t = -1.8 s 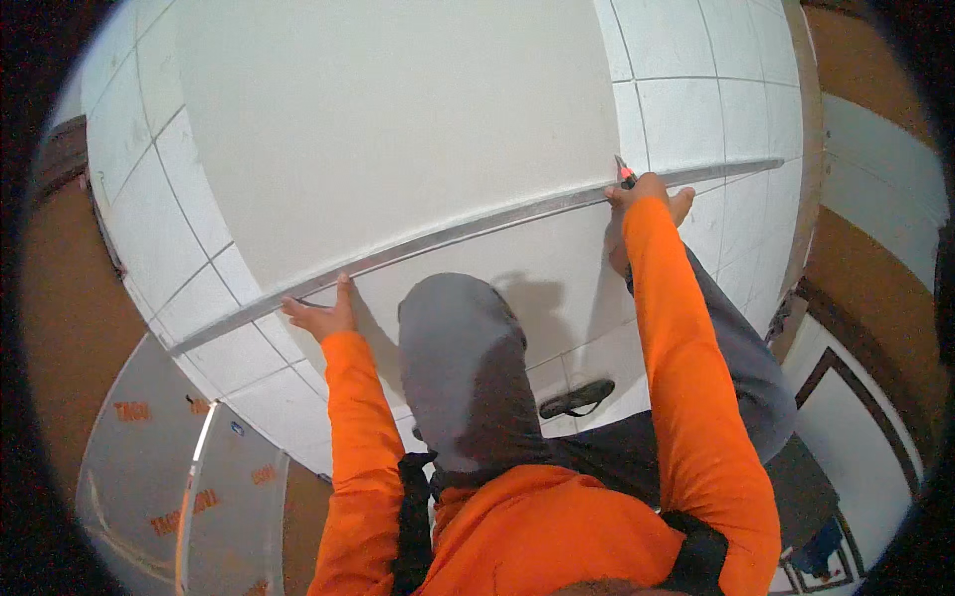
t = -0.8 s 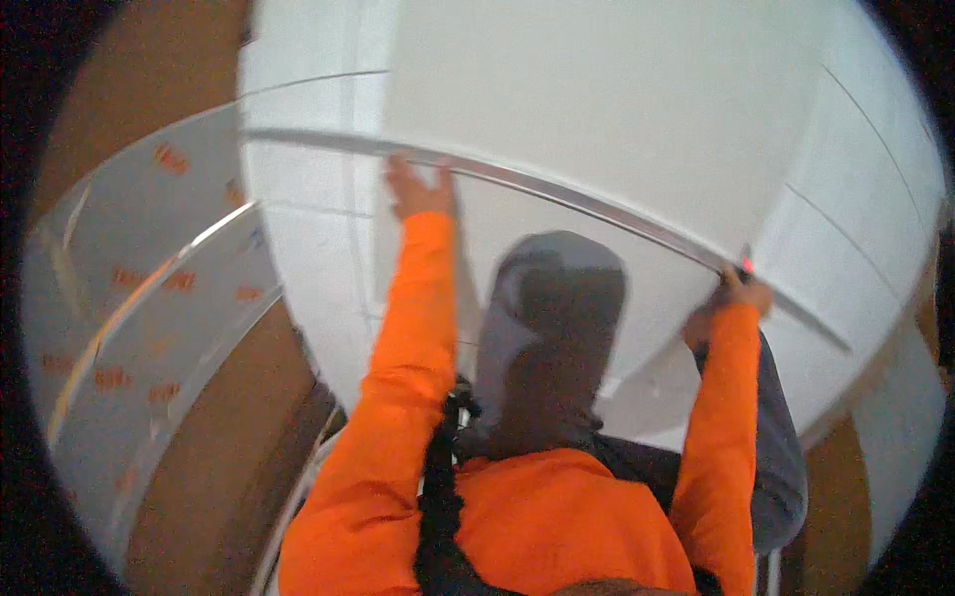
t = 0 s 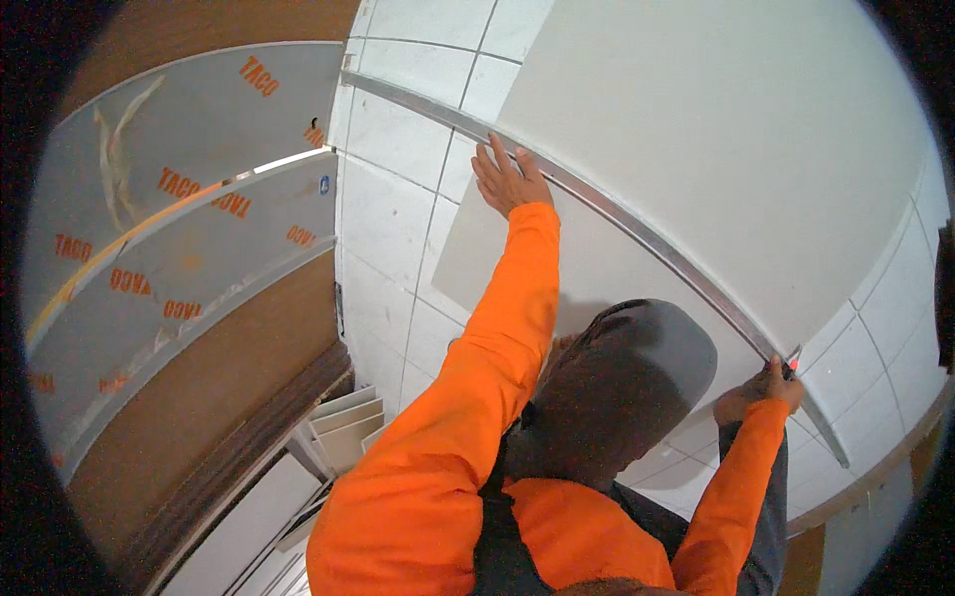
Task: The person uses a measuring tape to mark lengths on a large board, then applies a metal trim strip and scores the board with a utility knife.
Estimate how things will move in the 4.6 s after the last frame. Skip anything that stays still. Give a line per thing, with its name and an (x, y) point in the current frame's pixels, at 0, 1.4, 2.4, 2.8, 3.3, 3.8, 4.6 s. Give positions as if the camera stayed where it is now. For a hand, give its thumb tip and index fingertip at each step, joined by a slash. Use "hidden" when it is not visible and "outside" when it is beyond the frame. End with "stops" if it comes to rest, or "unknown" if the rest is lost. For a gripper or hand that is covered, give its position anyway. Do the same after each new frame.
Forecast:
long silver metal strip: (657, 246) (655, 248) (550, 170) (531, 165) (534, 167) (551, 174) (643, 239)
black and orange utility knife: (791, 365) (786, 363) (548, 143) (523, 141) (518, 144) (552, 161) (719, 291)
left hand: (521, 150)/(489, 136) (573, 189)/(488, 136) (570, 191)/(490, 136) (556, 187)/(490, 138) (556, 194)/(490, 137) (568, 195)/(489, 138) (566, 192)/(486, 137)
right hand: (772, 356)/(784, 378) (772, 358)/(785, 381) (564, 159)/(554, 133) (535, 155)/(518, 130) (535, 171)/(513, 133) (584, 186)/(550, 152) (738, 323)/(718, 281)

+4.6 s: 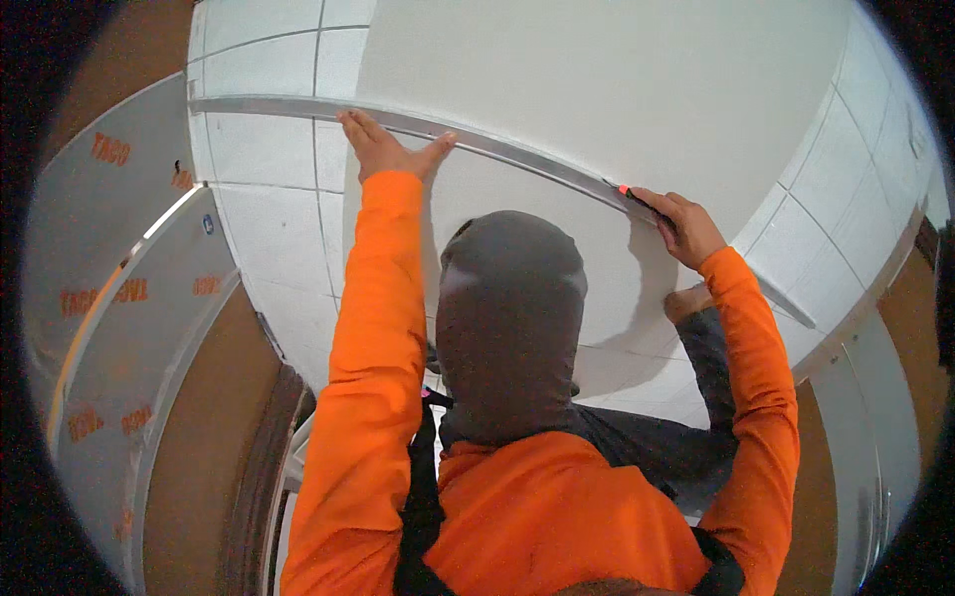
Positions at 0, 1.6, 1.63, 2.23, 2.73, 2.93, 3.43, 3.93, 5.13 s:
long silver metal strip: (545, 165) (477, 142) (482, 145) (553, 180) (564, 190) (560, 190) (555, 177) (588, 184) (561, 188)
black and orange utility knife: (639, 198) (481, 130) (489, 133) (631, 196) (714, 248) (731, 260) (734, 226) (443, 120) (727, 257)
left hand: (450, 141)/(350, 111) (451, 143)/(352, 114) (454, 142)/(353, 113) (435, 143)/(339, 117) (418, 141)/(329, 117) (415, 140)/(326, 116) (440, 141)/(348, 115) (450, 144)/(350, 112) (421, 142)/(328, 117)
right hand: (667, 225)/(636, 189) (492, 138)/(478, 125) (503, 141)/(488, 127) (643, 213)/(629, 195) (722, 264)/(714, 244) (738, 274)/(732, 257) (742, 239)/(735, 222) (454, 128)/(442, 113) (732, 269)/(726, 253)

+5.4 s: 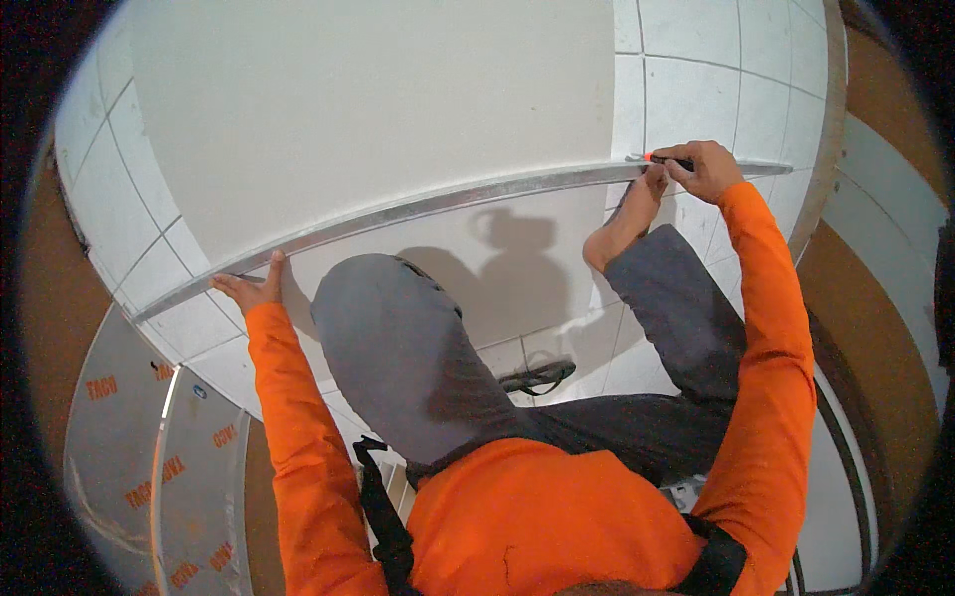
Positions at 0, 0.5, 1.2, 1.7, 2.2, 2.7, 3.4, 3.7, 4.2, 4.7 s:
long silver metal strip: (427, 205) (430, 206) (427, 204) (431, 195) (435, 185) (460, 171) (462, 190) (471, 211) (448, 146) (645, 134)
black and orange utility knife: (662, 159) (548, 176) (649, 161) (590, 166) (796, 157) (710, 227) (613, 164) (637, 193) (648, 235) (679, 215)
right hand: (664, 166)/(658, 154) (556, 181)/(545, 170) (654, 167)/(651, 159) (597, 172)/(591, 165) (789, 164)/(795, 150) (705, 238)/(715, 229) (617, 182)/(622, 161) (631, 205)/(639, 184) (637, 244)/(648, 230) (659, 218)/(670, 223)

